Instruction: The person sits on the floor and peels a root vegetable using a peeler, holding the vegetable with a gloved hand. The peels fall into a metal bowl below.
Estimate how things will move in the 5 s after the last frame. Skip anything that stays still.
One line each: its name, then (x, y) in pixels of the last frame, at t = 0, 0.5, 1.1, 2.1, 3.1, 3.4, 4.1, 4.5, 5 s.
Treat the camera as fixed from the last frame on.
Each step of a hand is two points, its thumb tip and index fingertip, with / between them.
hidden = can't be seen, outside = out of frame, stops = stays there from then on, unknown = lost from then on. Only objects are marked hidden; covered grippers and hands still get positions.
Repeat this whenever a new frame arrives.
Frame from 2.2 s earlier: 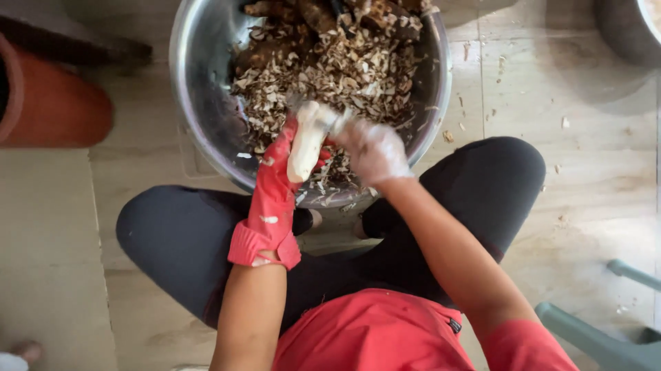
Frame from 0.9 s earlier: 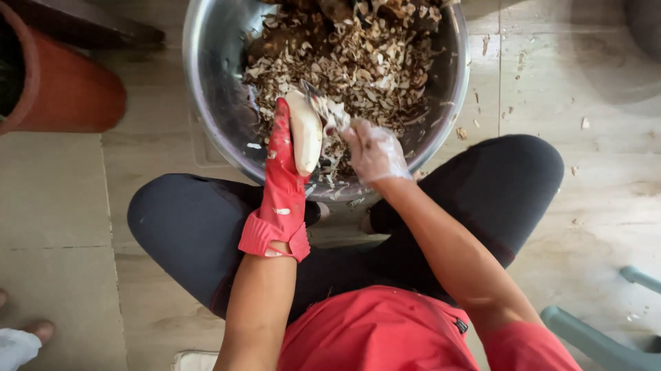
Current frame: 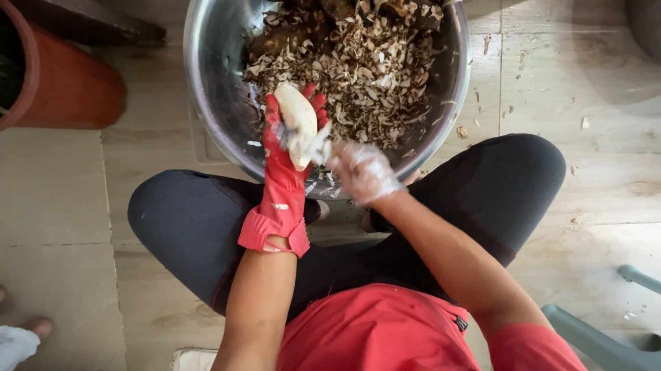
peeled white root vegetable: (299, 124) (310, 131) (319, 143) (324, 137) (317, 134) (322, 127) (338, 153) (325, 142) (316, 129)
yellow-handled peeler: (314, 147) (312, 142) (338, 117) (354, 105) (333, 125) (341, 106) (344, 97) (337, 125) (345, 104)
left hand: (269, 99)/(304, 83) (281, 101)/(312, 84) (314, 108)/(345, 114) (353, 144)/(333, 103) (321, 134)/(314, 102) (335, 141)/(320, 110) (344, 132)/(335, 116) (341, 136)/(324, 97) (334, 132)/(311, 88)
right hand: (326, 157)/(328, 146) (328, 156)/(333, 149) (353, 129)/(360, 131) (358, 129)/(371, 135) (339, 140)/(356, 147) (352, 125)/(354, 129) (356, 123)/(358, 124) (350, 140)/(362, 139) (350, 130)/(365, 135)

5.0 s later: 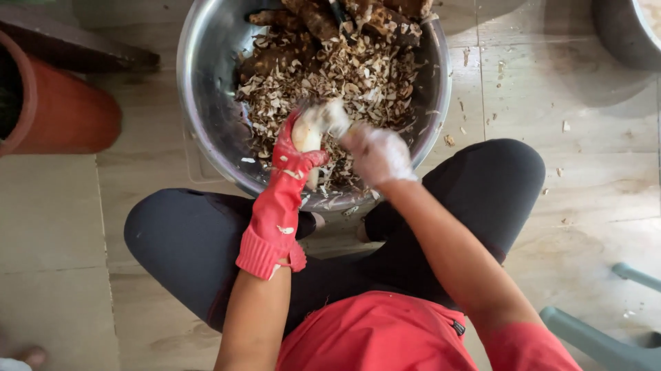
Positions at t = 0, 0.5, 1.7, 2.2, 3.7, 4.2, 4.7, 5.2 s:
peeled white root vegetable: (308, 144) (315, 136) (305, 144) (338, 149) (325, 143) (317, 141) (319, 144) (323, 144)
yellow-handled peeler: (335, 120) (350, 109) (341, 114) (373, 100) (353, 110) (350, 110) (330, 133) (348, 109)
left hand: (325, 147)/(301, 106) (326, 158)/(299, 105) (281, 119)/(299, 114) (318, 140)/(325, 131) (346, 175)/(331, 151) (324, 152)/(316, 146) (344, 173)/(329, 148) (341, 161)/(338, 146)
right hand: (340, 144)/(355, 148) (347, 138)/(357, 146) (347, 136)/(356, 140) (368, 115)/(362, 124) (356, 130)/(367, 129) (350, 134)/(364, 132) (341, 145)/(352, 143) (355, 132)/(362, 129)

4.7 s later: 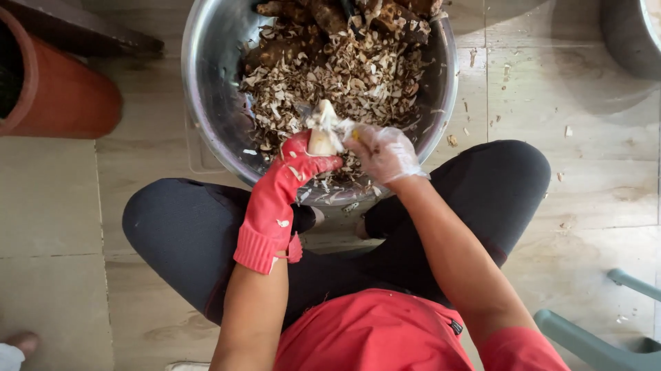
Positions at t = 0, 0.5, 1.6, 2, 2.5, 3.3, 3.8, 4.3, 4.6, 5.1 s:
peeled white root vegetable: (323, 136) (327, 136) (309, 137) (305, 135) (301, 131) (303, 133) (310, 135) (308, 137) (307, 136) (301, 134)
yellow-handled peeler: (335, 126) (353, 102) (336, 119) (344, 115) (337, 121) (342, 110) (334, 124) (335, 122) (349, 105) (320, 148)
left hand: (347, 166)/(333, 141) (345, 154)/(342, 139) (299, 109)/(325, 110) (284, 107)/(312, 115) (285, 108)/(301, 106) (281, 102)/(311, 101) (290, 115)/(305, 118) (296, 117)/(307, 114) (290, 102)/(308, 100) (291, 106)/(314, 111)
right hand: (345, 138)/(356, 137) (360, 126)/(366, 124) (346, 142)/(351, 139) (344, 141)/(358, 141) (343, 144)/(356, 146) (344, 133)/(349, 141) (345, 141)/(357, 142) (341, 142)/(351, 141) (350, 132)/(361, 137) (334, 151)/(346, 150)

